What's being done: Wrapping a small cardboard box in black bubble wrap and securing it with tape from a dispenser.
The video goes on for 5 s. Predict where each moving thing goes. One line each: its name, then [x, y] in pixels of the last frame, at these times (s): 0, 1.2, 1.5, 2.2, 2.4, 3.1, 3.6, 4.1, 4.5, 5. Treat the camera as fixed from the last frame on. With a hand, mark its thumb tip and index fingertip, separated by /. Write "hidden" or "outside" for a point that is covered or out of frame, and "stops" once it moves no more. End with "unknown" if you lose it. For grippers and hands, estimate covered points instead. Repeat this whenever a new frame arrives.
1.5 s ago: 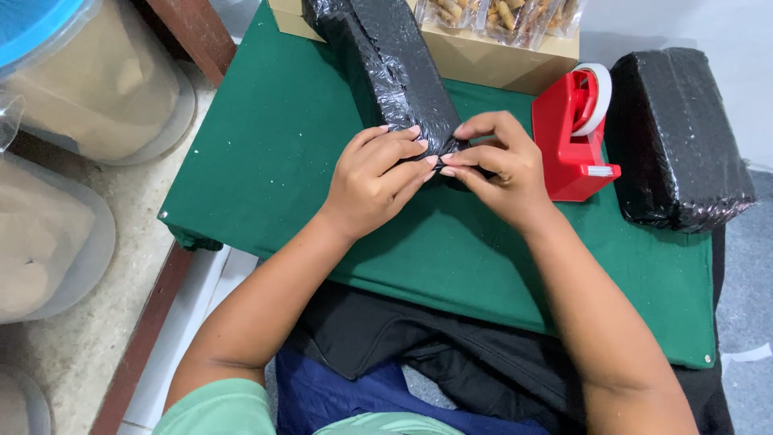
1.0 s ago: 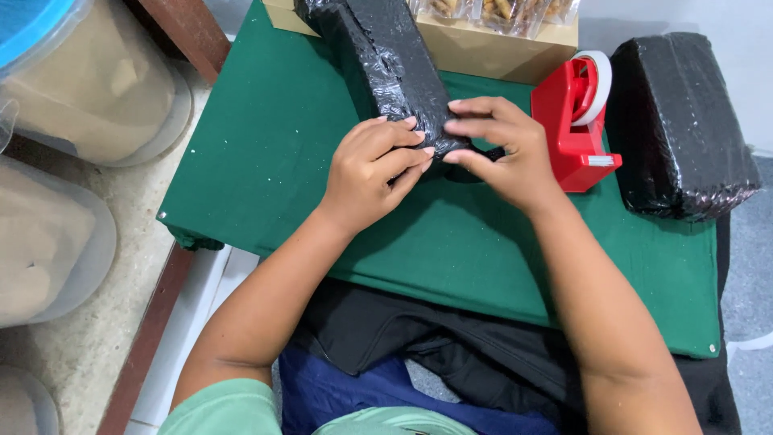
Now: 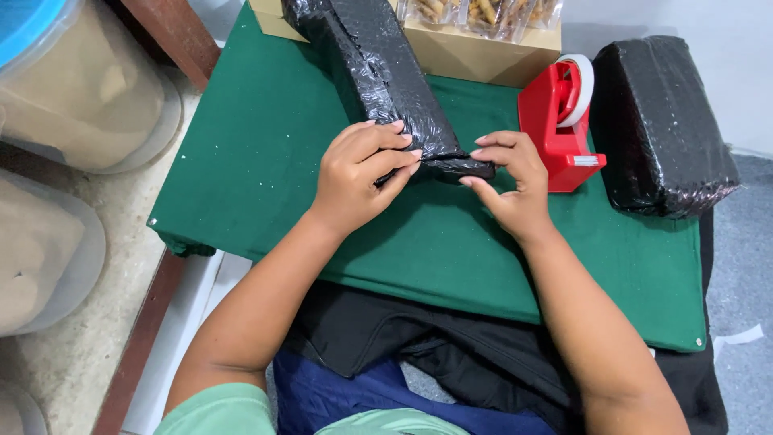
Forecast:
strip of clear tape: hidden hidden hidden hidden [593, 131] [571, 198] [443, 177] [426, 163] [426, 156] [423, 154]
left hand: [413, 160]/[411, 163] [417, 154]/[413, 157] [419, 156]/[414, 161] [422, 159]/[415, 163] [419, 159]/[415, 161] [420, 160]/[416, 162] [419, 158]/[415, 160] [417, 157]/[413, 157] [414, 157]/[402, 150] [414, 157]/[416, 144]
right hand: [461, 173]/[475, 153] [441, 149]/[440, 135] [542, 130]/[538, 106] [586, 140]/[574, 150] [599, 143]/[588, 145] [580, 193]/[575, 193] [447, 189]/[435, 192] [431, 167]/[420, 170] [429, 165]/[416, 169] [423, 162]/[411, 167]

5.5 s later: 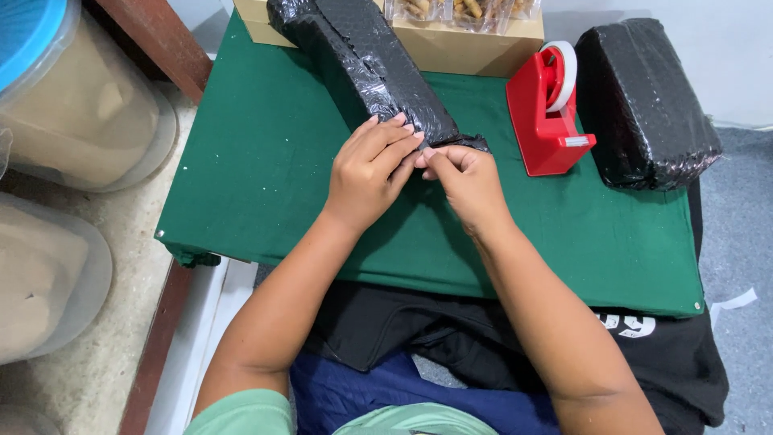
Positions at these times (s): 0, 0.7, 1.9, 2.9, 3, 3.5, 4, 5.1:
long box in black bubble wrap: [365, 66] [366, 69] [370, 67] [374, 66] [378, 67] [369, 93] [372, 86] [414, 103]
left hand: [418, 147]/[419, 140] [416, 148]/[418, 142] [419, 155]/[421, 140] [411, 176]/[368, 100] [413, 175]/[376, 104] [444, 160]/[428, 102] [436, 183]/[444, 137] [463, 165]/[477, 135]
right hand: [427, 152]/[415, 161] [426, 152]/[413, 163] [425, 158]/[423, 182] [459, 149]/[469, 117] [465, 148]/[470, 122] [467, 154]/[462, 145] [458, 174]/[438, 128] [476, 154]/[484, 119]

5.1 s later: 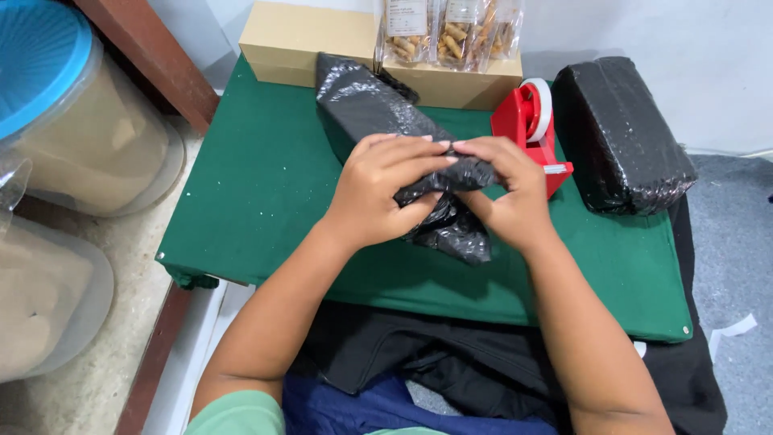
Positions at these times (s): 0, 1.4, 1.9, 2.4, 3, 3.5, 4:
long box in black bubble wrap: [393, 135] [481, 157] [495, 172] [511, 152] [508, 150] [507, 135] [468, 159]
left hand: [438, 191]/[448, 163] [356, 104]/[406, 118] [390, 135]/[399, 143] [383, 198]/[395, 122] [410, 173]/[401, 174] [395, 151]/[381, 134] [396, 128]/[398, 123]
right hand: [451, 181]/[456, 150] [609, 137]/[614, 103] [614, 123]/[610, 95] [620, 123]/[618, 93] [602, 113]/[602, 79] [648, 99]/[651, 66] [541, 94]/[538, 73]

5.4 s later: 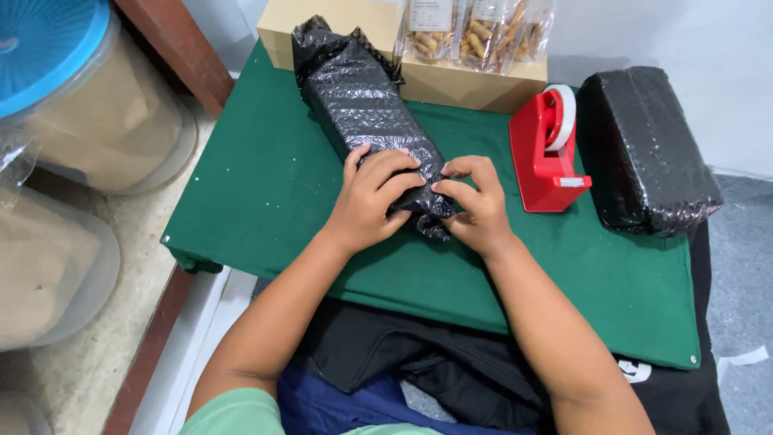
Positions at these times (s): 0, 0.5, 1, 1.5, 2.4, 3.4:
left hand: [413, 197]/[421, 183] [412, 184]/[419, 192] [406, 188]/[418, 205] [424, 209]/[415, 208] [428, 193]/[409, 202] [425, 194]/[421, 173]
right hand: [436, 191]/[435, 187] [446, 200]/[442, 188] [465, 203]/[463, 179] [436, 197]/[452, 175] [445, 220]/[450, 212] [435, 195]/[439, 147]

